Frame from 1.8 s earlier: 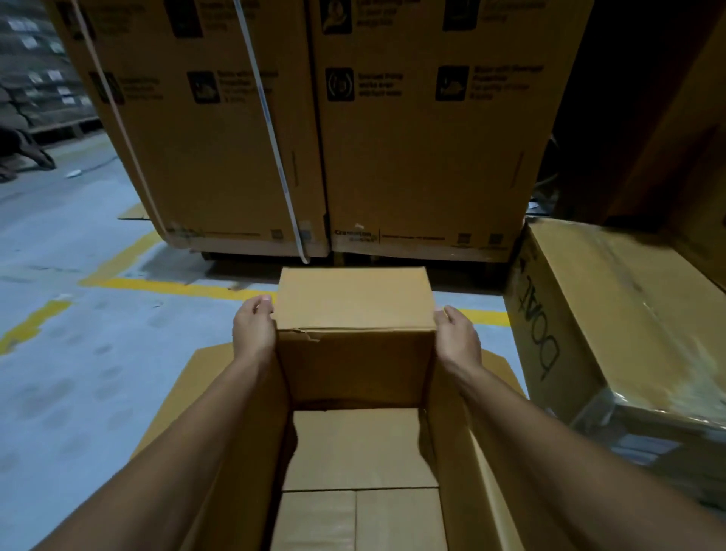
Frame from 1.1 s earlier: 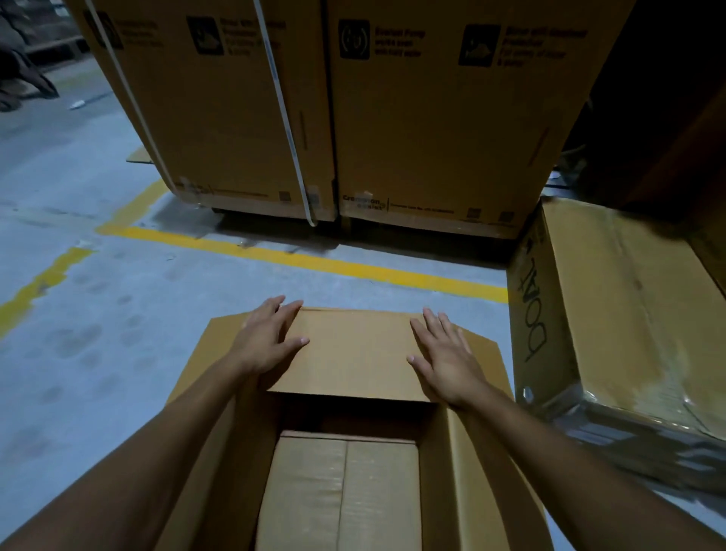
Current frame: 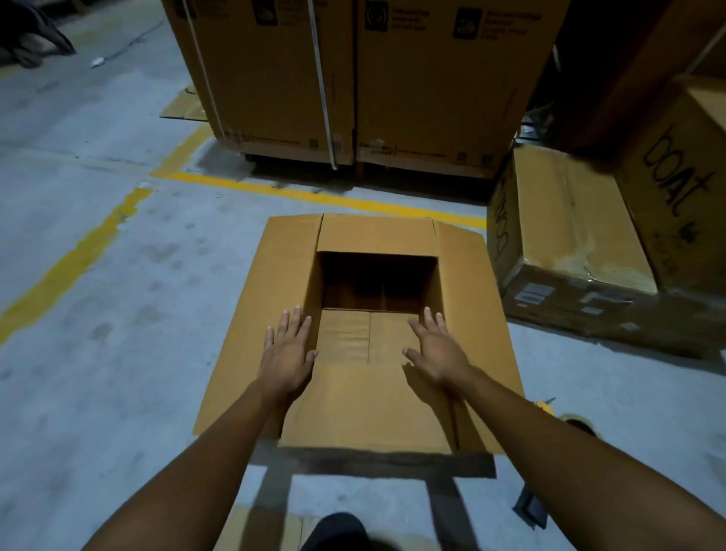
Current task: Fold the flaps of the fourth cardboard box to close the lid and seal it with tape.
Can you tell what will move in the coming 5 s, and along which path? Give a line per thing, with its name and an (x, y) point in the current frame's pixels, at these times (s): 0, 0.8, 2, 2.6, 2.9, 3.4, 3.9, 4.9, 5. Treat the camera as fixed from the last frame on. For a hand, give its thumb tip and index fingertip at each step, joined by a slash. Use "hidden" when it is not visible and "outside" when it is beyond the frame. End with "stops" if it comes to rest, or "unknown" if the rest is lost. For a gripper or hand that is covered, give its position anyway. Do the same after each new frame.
long brown cardboard box: (365, 341) (367, 400) (393, 360) (404, 365) (404, 354) (404, 356) (386, 383) (378, 338) (379, 344)
left hand: (314, 347)/(306, 315) (281, 434)/(268, 418) (339, 343)/(342, 352) (385, 390)/(371, 364) (399, 375)/(378, 330) (391, 368)/(373, 338) (371, 394)/(358, 368) (353, 337)/(309, 305) (356, 355)/(315, 317)
right hand: (403, 346)/(411, 315) (399, 429)/(411, 377) (382, 420)/(380, 404) (444, 416)/(439, 411) (490, 415)/(504, 410) (526, 413)/(544, 412) (468, 397)/(471, 371) (384, 352)/(434, 326) (395, 354)/(434, 317)

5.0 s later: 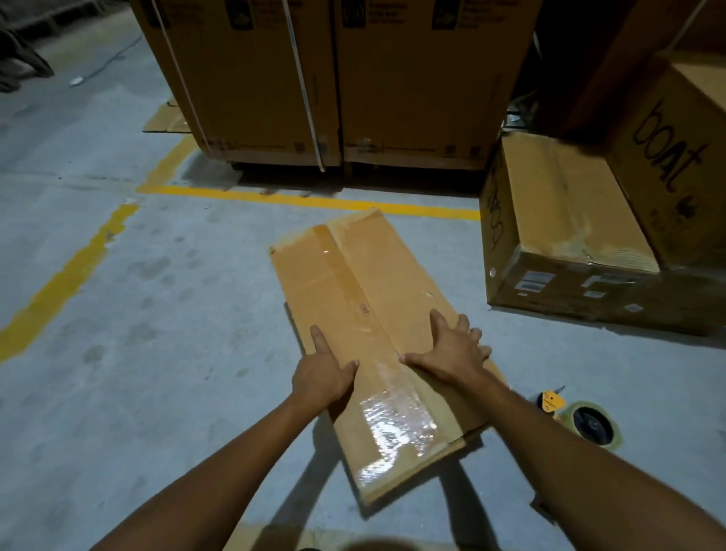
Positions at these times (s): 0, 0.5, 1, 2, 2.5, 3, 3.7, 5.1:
long brown cardboard box: (380, 347) (379, 350) (380, 347) (398, 387) (418, 364) (443, 367) (399, 367) (372, 354)
yellow and black tape dispenser: (573, 426) (573, 426) (573, 426) (573, 426) (564, 433) (548, 434) (509, 314) (286, 307)
left hand: (356, 359)/(311, 323) (338, 309)/(328, 307) (308, 274)/(283, 257) (438, 390)/(423, 344) (563, 356)/(542, 330) (557, 361)/(541, 325) (410, 330)/(389, 308) (230, 336)/(238, 332)
right hand: (397, 355)/(434, 313) (379, 349)/(389, 320) (375, 337)/(385, 331) (463, 402)/(476, 370) (591, 453)/(594, 458) (543, 459)/(545, 465) (516, 368)/(519, 370) (292, 329)/(303, 316)

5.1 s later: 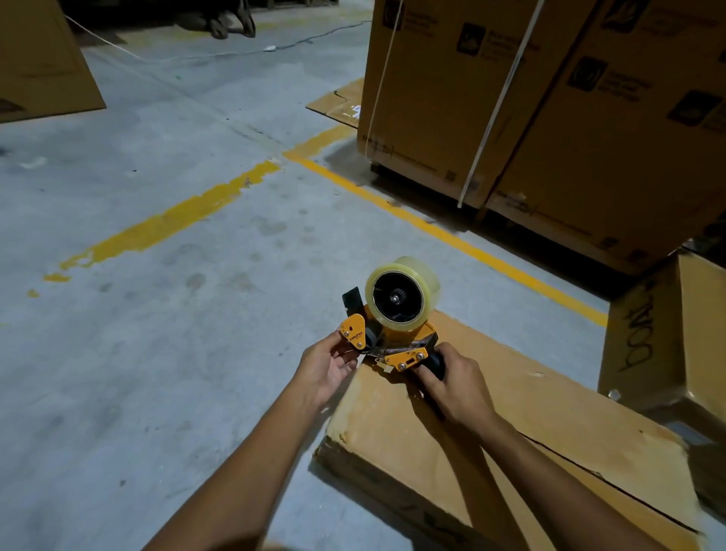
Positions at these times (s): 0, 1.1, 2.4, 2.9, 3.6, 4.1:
long brown cardboard box: (499, 437) (506, 450) (520, 470) stops
yellow and black tape dispenser: (395, 327) (381, 341) (522, 417) (547, 436) (656, 510) (691, 532)
left hand: (345, 335)/(353, 334) (373, 383)/(370, 357) (420, 390)/(414, 349) (485, 437)/(475, 394) (573, 508)/(566, 452) outside/(623, 505)
right hand: (417, 362)/(428, 352) (394, 373)/(403, 369) (547, 465)/(554, 461) (588, 484)/(595, 477) outside outside

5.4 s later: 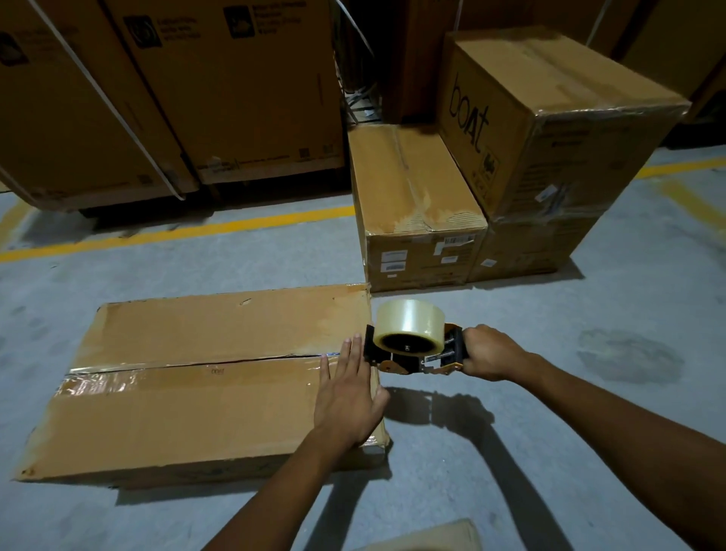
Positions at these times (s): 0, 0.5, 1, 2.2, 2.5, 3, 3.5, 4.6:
long brown cardboard box: (213, 384) (216, 383) (223, 377) (219, 381) (242, 380) (213, 365) (241, 336) (249, 332)
yellow and black tape dispenser: (411, 343) (423, 355) (450, 354) (454, 390) (454, 390) (454, 390) (454, 390) (472, 391)
left hand: (383, 383)/(365, 340) (384, 385)/(372, 339) (399, 370)/(374, 368) (306, 357)/(295, 328) (131, 377)/(107, 362) (52, 415)/outside (167, 419)/(154, 407) (329, 344)/(322, 305)
right hand: (455, 363)/(462, 357) (452, 398)/(462, 401) (456, 401)/(460, 404) (334, 363)/(338, 336) (203, 424)/(229, 373) (215, 419)/(194, 347) (293, 364)/(265, 332) (462, 430)/(476, 436)

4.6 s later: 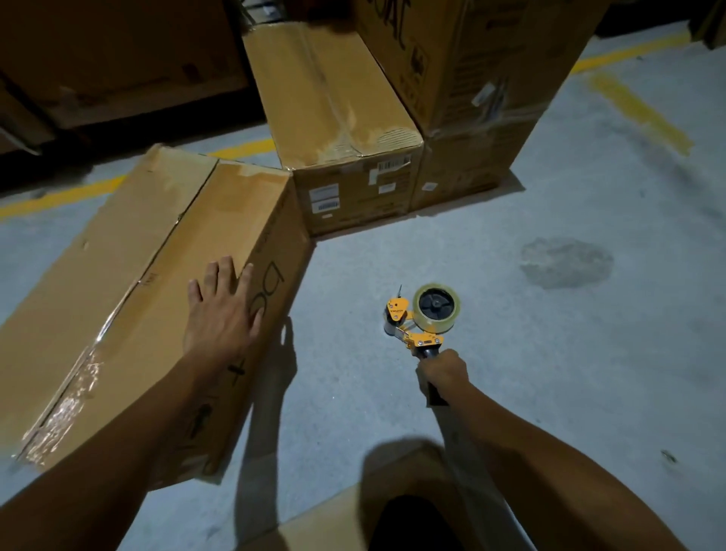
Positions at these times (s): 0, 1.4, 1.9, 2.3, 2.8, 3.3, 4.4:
yellow and black tape dispenser: (424, 327) outside outside outside outside outside outside
left hand: (260, 309)/(243, 266) outside outside outside outside outside outside/(1, 430)
right hand: (418, 366)/(432, 368) outside outside outside outside outside (50, 498)/(60, 496)

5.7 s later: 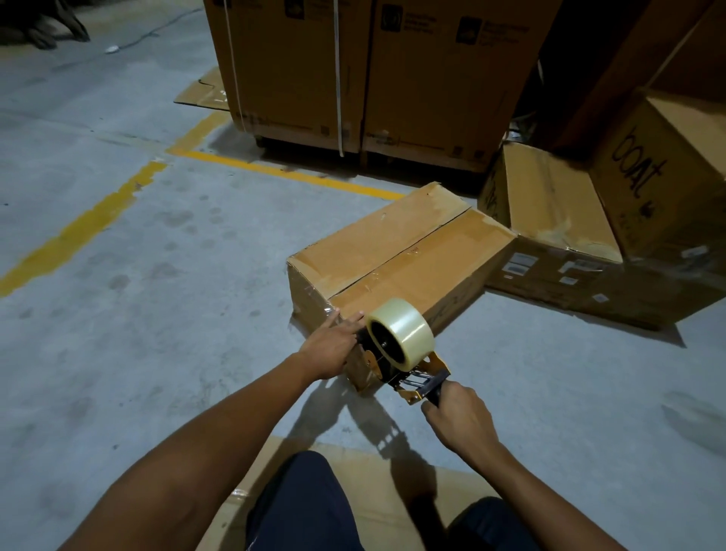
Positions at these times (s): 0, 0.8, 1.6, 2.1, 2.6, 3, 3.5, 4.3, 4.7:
yellow and black tape dispenser: (403, 354) (406, 357) (486, 369) (556, 362) (543, 377) (539, 371) stops
left hand: (342, 350)/(364, 333) (344, 350)/(376, 325) (402, 322)/(399, 321) (462, 291)/(465, 264) (452, 293)/(466, 264) (440, 294)/(441, 278) (353, 298)/(364, 294) (347, 296)/(309, 280) (341, 294)/(306, 282)
right hand: (430, 400)/(437, 410) (423, 408)/(430, 413) (471, 411)/(477, 417) (528, 384)/(530, 386) (516, 389)/(513, 398) (493, 329)/(495, 328) (367, 325)/(368, 318) (370, 356)/(357, 310) (374, 360)/(359, 309)

